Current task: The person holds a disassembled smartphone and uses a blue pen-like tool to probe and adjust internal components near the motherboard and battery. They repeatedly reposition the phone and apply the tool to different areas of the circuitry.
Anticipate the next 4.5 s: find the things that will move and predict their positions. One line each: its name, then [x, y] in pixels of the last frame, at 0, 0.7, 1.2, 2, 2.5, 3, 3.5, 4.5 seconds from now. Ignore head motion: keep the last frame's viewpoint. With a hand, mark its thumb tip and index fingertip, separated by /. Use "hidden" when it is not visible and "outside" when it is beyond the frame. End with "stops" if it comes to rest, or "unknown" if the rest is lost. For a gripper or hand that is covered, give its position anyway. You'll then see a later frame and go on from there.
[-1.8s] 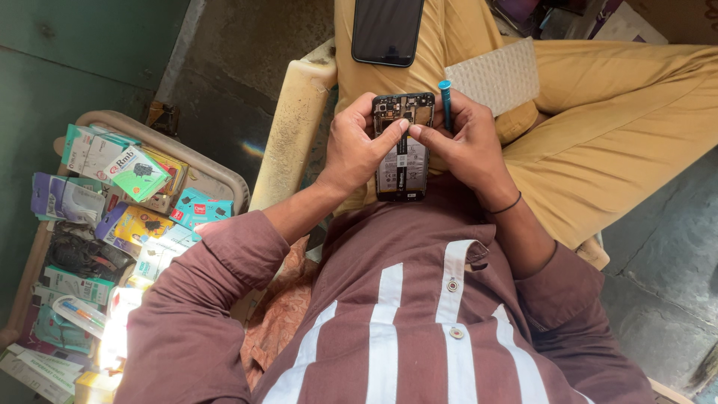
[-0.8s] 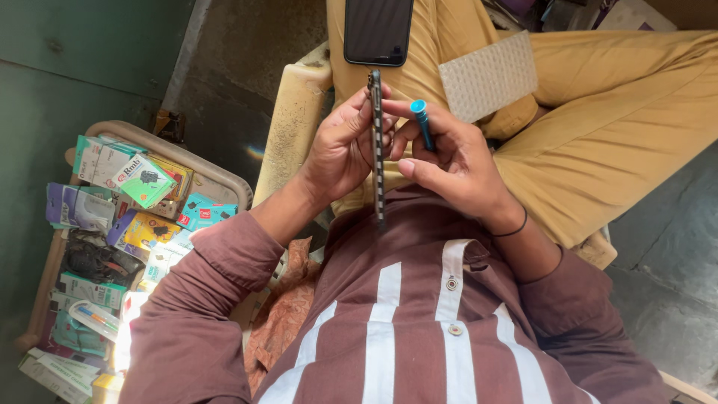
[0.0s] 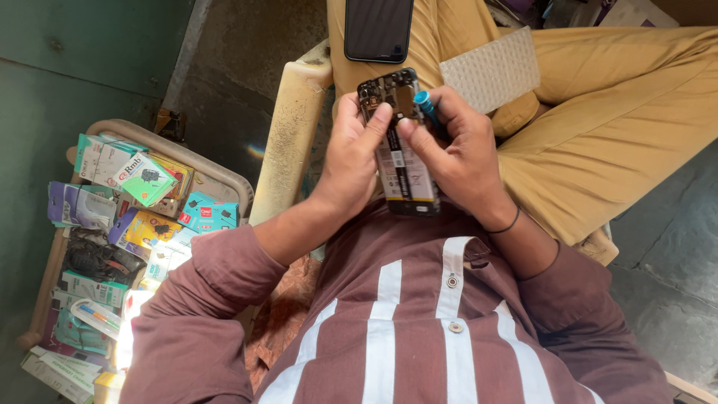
disassembled smartphone: [401, 144] [463, 112] [466, 97] [475, 90] [430, 116] [415, 126] [401, 133] [399, 130]
blue precision screwdriver: [427, 110] hidden hidden hidden [458, 70] [468, 85] [451, 101] [447, 105]
left hand: [383, 105]/[383, 93] [391, 146]/[429, 83] [429, 214]/[453, 95] [493, 267]/[464, 141] [425, 184]/[411, 71] [409, 103]/[405, 65] [403, 100]/[404, 87] [404, 108]/[402, 95]
right hand: [407, 128]/[412, 116] [464, 93]/[443, 90] [470, 86]/[447, 79] [477, 63]/[453, 58] [454, 78]/[431, 90] [446, 99]/[434, 77] [421, 124]/[419, 90] [424, 101]/[419, 103]

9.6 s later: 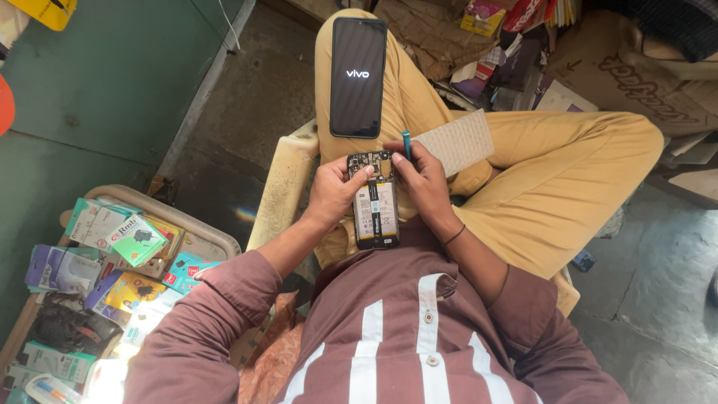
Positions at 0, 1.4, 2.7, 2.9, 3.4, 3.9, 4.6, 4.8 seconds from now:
blue precision screwdriver: [407, 149] [438, 153] [374, 165] [378, 169] [374, 170] [378, 171] [403, 166] [373, 190]
right hand: [395, 158]/[386, 148] [426, 152]/[420, 150] [374, 177]/[362, 159] [381, 182]/[367, 161] [381, 187]/[367, 163] [381, 188]/[368, 166] [399, 180]/[392, 156] [391, 210]/[368, 185]

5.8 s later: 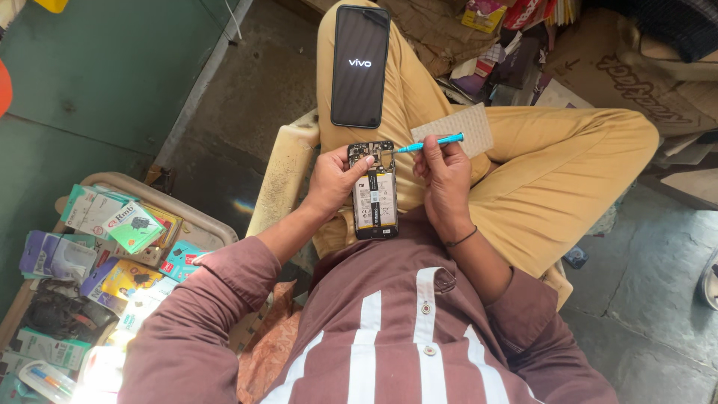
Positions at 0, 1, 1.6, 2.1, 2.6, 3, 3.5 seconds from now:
blue precision screwdriver: [426, 144] [426, 146] [483, 108] [566, 52] [426, 173] [422, 180] [415, 176]
right hand: [432, 137]/[426, 144] [425, 143]/[420, 141] outside [572, 46]/[544, 39] [431, 157]/[415, 172] [407, 163]/[398, 169] [399, 163]/[401, 159]

